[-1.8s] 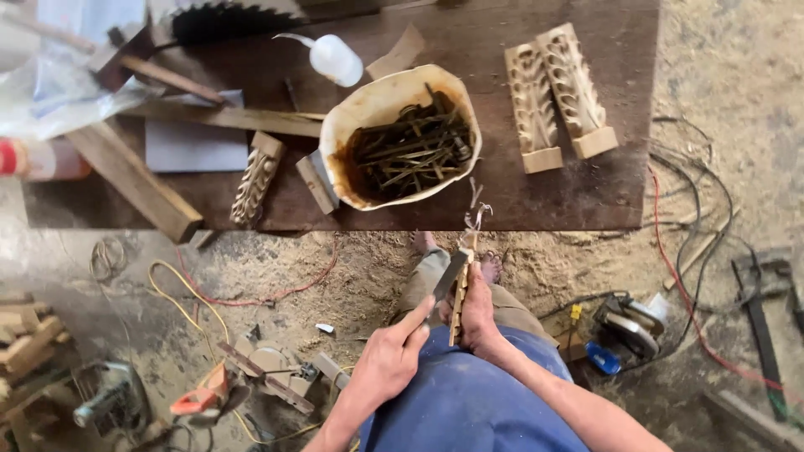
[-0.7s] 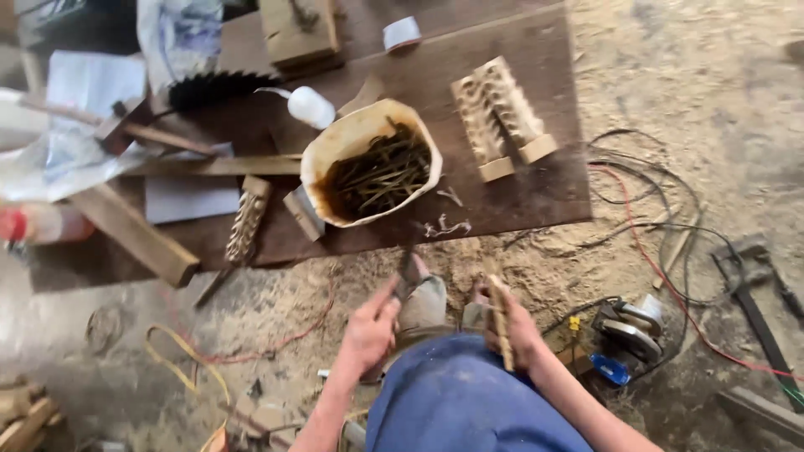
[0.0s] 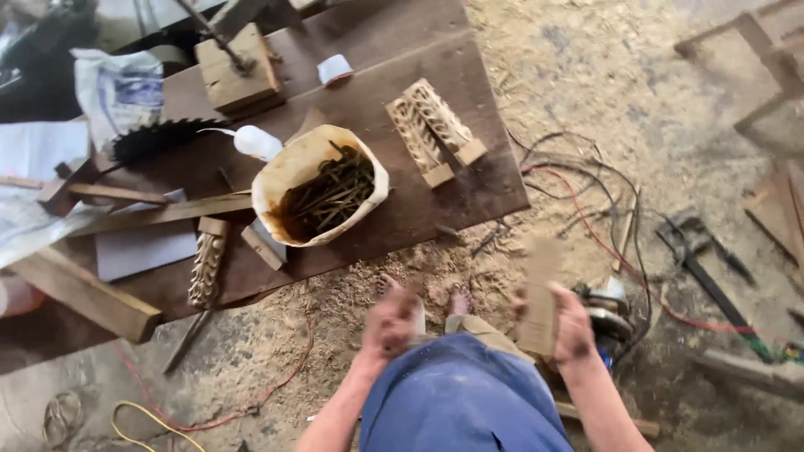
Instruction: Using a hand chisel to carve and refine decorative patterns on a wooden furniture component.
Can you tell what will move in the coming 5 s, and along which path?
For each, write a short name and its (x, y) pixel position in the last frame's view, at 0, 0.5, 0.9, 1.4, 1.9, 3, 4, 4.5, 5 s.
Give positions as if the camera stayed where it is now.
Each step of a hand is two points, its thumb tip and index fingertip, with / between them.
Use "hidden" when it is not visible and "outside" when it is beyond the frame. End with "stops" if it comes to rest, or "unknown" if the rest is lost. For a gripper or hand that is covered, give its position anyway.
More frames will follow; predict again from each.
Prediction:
steel hand chisel: (400, 301) (384, 332) (392, 328) (397, 304) (395, 306) (394, 310) (458, 307) (329, 346) (252, 381)
carved wooden piece: (540, 299) (421, 300) (418, 298) (422, 302) (420, 303) (418, 299) (468, 177) (439, 141) (439, 141)
left hand: (412, 292)/(416, 279) (383, 376)/(377, 343) (389, 370)/(386, 337) (391, 343)/(393, 314) (389, 344)/(389, 315) (387, 348)/(388, 320) (439, 335)/(450, 307) (340, 381)/(330, 353) (258, 416)/(254, 390)
right hand: (546, 282)/(519, 273) (420, 277)/(412, 303) (419, 272)/(414, 300) (423, 274)/(415, 302) (421, 275)/(412, 303) (419, 273)/(408, 298) (447, 198)/(471, 164) (451, 332)/(451, 315) (143, 290)/(135, 295)

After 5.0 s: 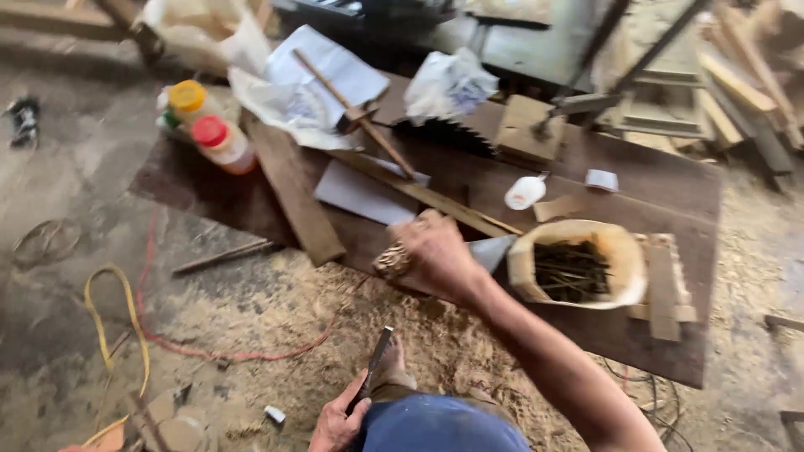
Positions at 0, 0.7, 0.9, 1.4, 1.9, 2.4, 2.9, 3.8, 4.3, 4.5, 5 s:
steel hand chisel: (372, 365) (392, 369) (455, 390) (540, 404) (528, 400) (541, 400) (524, 397) (542, 387) (553, 357) (563, 367) (516, 407)
carved wooden piece: (404, 250) (459, 353) (521, 387) (512, 386) (511, 391) (515, 401) (507, 399) (510, 398) (501, 387) (502, 384) (511, 379)
left hand: (365, 402)/(365, 373) (384, 410)/(381, 377) (448, 429)/(445, 396) (533, 444)/(529, 411) (517, 437)/(520, 405) (528, 428)/(530, 403) (511, 435)/(517, 406) (531, 422)/(533, 394) (543, 391)/(543, 371) (554, 400)/(556, 380) (506, 448)/(504, 412)
right hand: (410, 245)/(396, 243) (481, 384)/(470, 346) (530, 406)/(521, 391) (555, 382)/(537, 401) (554, 383)/(535, 404) (554, 390)/(531, 409) (550, 384)/(530, 403) (553, 385)/(529, 406) (541, 377)/(513, 385) (544, 376)/(516, 388) (551, 393)/(530, 387)

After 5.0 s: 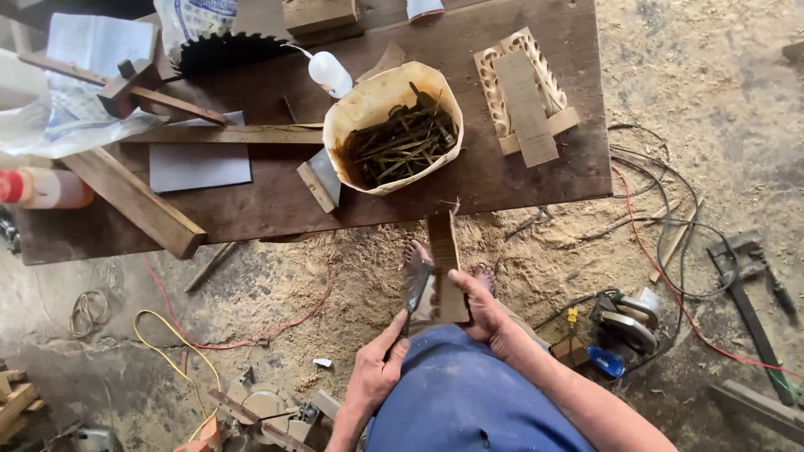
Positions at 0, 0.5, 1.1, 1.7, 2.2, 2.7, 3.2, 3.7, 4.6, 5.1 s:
steel hand chisel: (411, 303) (417, 309) (427, 288) (427, 293) (429, 284) (435, 278) (429, 285) (434, 270) (435, 262) (441, 274)
left hand: (405, 344)/(401, 311) (412, 350)/(408, 316) (422, 327)/(421, 297) (420, 330)/(421, 302) (422, 323)/(419, 294) (425, 313)/(427, 286) (422, 322)/(422, 292) (431, 306)/(428, 277) (430, 297)/(429, 271) (432, 302)/(430, 269)
right hand: (450, 273)/(436, 273) (449, 257)/(440, 275) (454, 256)/(438, 286) (462, 258)/(446, 290) (457, 259)/(448, 296) (462, 261)/(449, 293) (459, 258)/(443, 296) (461, 259)/(449, 295) (460, 257)/(441, 291) (463, 259)/(450, 296)

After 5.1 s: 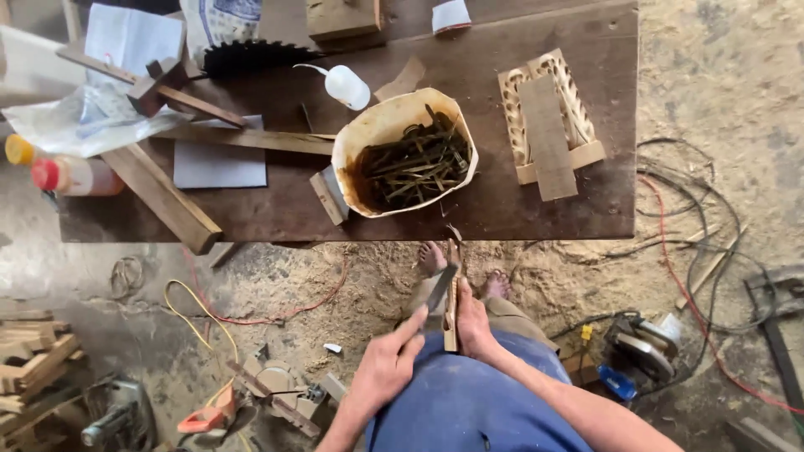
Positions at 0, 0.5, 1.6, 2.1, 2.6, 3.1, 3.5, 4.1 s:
steel hand chisel: (433, 301) (425, 294) (473, 290) (362, 342) (384, 264) (403, 324) (431, 323) (430, 315)
carved wooden piece: (451, 296) (451, 298) (681, 341) (579, 286) (546, 309) (477, 298) (459, 289) (458, 293)
left hand: (421, 331)/(424, 294) (414, 329)/(418, 299) (454, 282)/(451, 287) (365, 365)/(358, 343) (389, 299)/(380, 280) (403, 362)/(396, 330) (421, 364)/(420, 327) (417, 359)/(421, 323)
right hand: (463, 280)/(447, 316) (463, 281)/(445, 316) (681, 342)/(679, 329) (573, 301)/(570, 299) (573, 318)/(540, 288) (485, 297)/(492, 288) (473, 268)/(462, 279) (471, 270)/(461, 280)

